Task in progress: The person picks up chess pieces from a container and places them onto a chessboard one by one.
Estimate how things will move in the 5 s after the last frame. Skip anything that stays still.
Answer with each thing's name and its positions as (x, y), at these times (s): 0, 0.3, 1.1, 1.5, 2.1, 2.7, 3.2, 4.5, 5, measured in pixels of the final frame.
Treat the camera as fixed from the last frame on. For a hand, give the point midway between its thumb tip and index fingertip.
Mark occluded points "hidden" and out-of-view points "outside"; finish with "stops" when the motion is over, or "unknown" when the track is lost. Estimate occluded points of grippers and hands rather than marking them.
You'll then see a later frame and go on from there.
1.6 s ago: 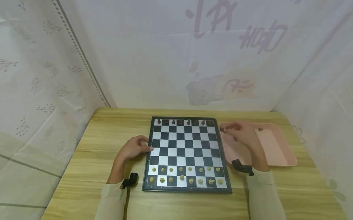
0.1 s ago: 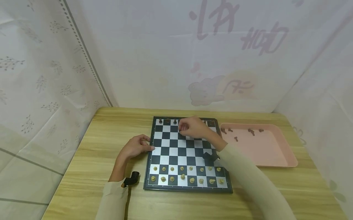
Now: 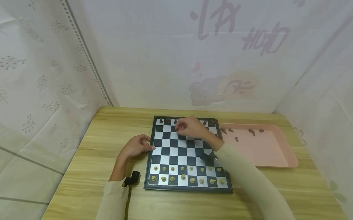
dark brown chess pawn: (176, 130) (171, 130) (161, 128) stops
right hand: (183, 131) (177, 131) (167, 129) (166, 126) (167, 127) (192, 119) (224, 123) (242, 138) (239, 140)

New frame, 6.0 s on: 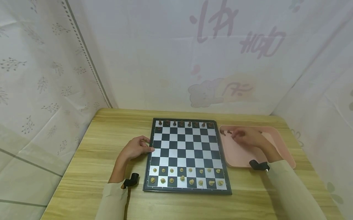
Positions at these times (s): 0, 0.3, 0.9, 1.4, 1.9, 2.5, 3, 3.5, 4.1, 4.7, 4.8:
dark brown chess pawn: (233, 137) (232, 135) (224, 133) (212, 130) (198, 126) (181, 126) (172, 127) (169, 128) stops
right hand: (240, 138) (239, 136) (230, 130) (217, 129) (203, 126) (187, 126) (178, 128) (174, 128) stops

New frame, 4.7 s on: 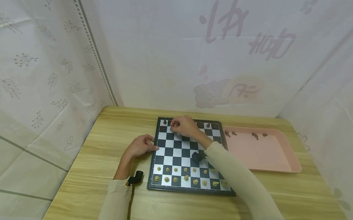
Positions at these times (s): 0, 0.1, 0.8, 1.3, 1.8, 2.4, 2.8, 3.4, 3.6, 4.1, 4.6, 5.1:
dark brown chess pawn: (234, 134) (234, 134) (234, 134) (234, 134) (234, 134) (234, 134) (234, 135) (236, 136) (236, 137) (235, 136) (231, 133) (223, 128)
right hand: (177, 128) (178, 128) (206, 124) (230, 127) (241, 132) (242, 134) (243, 136) (244, 137) (243, 138) (242, 136) (239, 130) (229, 128)

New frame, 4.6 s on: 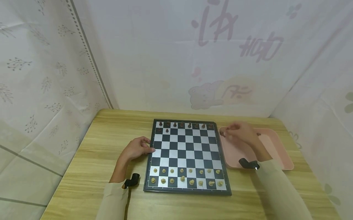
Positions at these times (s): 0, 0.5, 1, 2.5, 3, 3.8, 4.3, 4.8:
dark brown chess pawn: (226, 133) (217, 128) (205, 127) (178, 128) (175, 130) stops
right hand: (233, 130) (224, 128) (212, 126) (184, 128) (181, 128) (200, 125) (223, 126) (232, 133)

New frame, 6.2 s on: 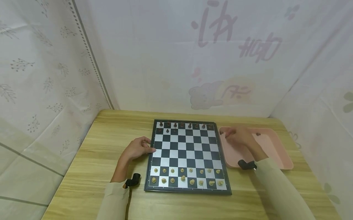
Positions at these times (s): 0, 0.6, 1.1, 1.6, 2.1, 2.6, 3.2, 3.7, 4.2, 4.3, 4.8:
dark brown chess pawn: (226, 137) (227, 135) (220, 130) (206, 126) (191, 128) (184, 131) stops
right hand: (234, 137) (234, 133) (226, 129) (213, 126) (198, 128) (190, 132) (188, 131) (191, 131) (209, 127) (215, 127) (228, 131)

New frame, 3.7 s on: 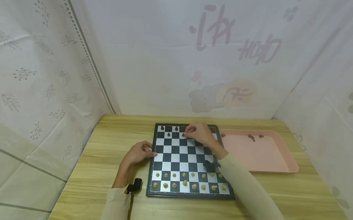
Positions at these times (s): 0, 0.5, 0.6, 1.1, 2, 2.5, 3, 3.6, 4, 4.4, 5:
dark brown chess pawn: (223, 135) (223, 135) (223, 135) (223, 135) (223, 137) (223, 137) (223, 137) (223, 137) (224, 135) (223, 134) (211, 132)
right hand: (192, 134) (211, 130) (216, 129) (229, 134) (229, 136) (230, 137) (229, 137) (228, 137) (231, 134) (230, 132) (218, 132)

